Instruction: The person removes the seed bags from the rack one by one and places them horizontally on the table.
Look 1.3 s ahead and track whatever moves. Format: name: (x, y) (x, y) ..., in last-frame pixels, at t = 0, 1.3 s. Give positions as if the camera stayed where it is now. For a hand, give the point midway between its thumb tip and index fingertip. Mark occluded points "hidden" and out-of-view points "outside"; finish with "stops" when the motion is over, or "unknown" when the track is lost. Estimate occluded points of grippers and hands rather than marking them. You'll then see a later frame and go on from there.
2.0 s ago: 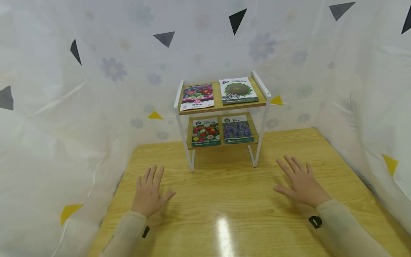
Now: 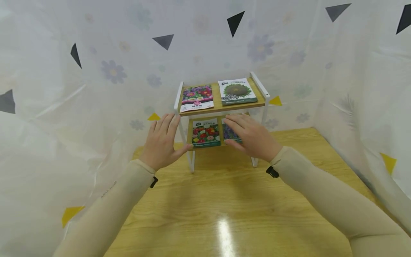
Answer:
left hand: (188, 131) (200, 109)
right hand: (226, 132) (205, 105)

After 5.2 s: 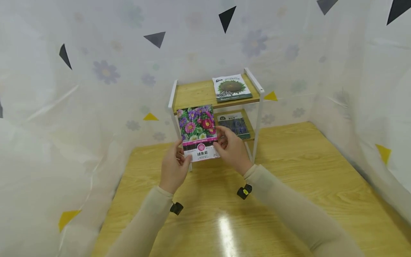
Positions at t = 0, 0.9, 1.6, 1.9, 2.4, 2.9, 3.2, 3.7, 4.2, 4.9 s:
pink and purple flower seed bag: (198, 133) (184, 175) (181, 194) (183, 199) stops
left hand: (189, 146) (175, 182) (172, 199) (173, 204) (173, 205) (173, 205) (173, 205) (173, 205) (173, 205) (178, 183)
right hand: (216, 135) (197, 169) (193, 186) (193, 193) (194, 197) (193, 194) (192, 195) (193, 194) (192, 192) (215, 172)

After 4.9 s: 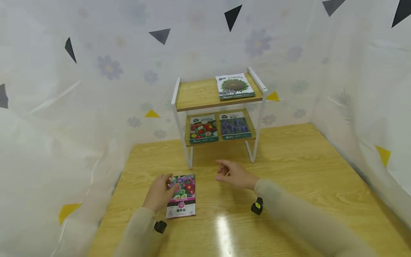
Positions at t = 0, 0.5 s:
left hand: (178, 180) (195, 152)
right hand: (216, 170) (234, 144)

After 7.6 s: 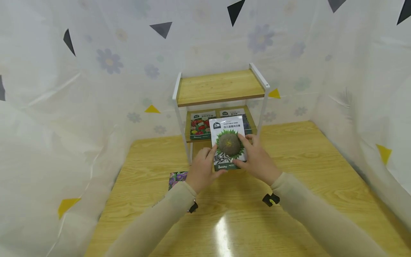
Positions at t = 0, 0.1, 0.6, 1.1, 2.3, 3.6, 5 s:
sunflower seed bag: (229, 143) (229, 148) (222, 171) (217, 185) (213, 187) stops
left hand: (224, 158) (224, 164) (218, 186) (214, 198) (210, 201) (212, 199) (212, 138)
right hand: (237, 148) (237, 152) (229, 175) (223, 188) (220, 191) (221, 191) (218, 136)

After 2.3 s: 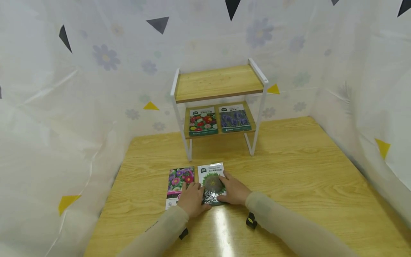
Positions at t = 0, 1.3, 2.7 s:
left hand: (209, 197) (211, 196) (210, 135)
right hand: (219, 187) (220, 187) (217, 133)

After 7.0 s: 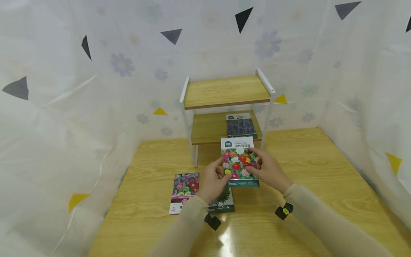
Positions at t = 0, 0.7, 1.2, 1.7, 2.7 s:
red zinnia seed bag: (240, 162) (249, 180) (251, 183) (251, 189) (250, 188)
left hand: (229, 165) (242, 187) (246, 194) (248, 201) (248, 203)
right hand: (248, 158) (260, 172) (261, 176) (259, 181) (258, 183)

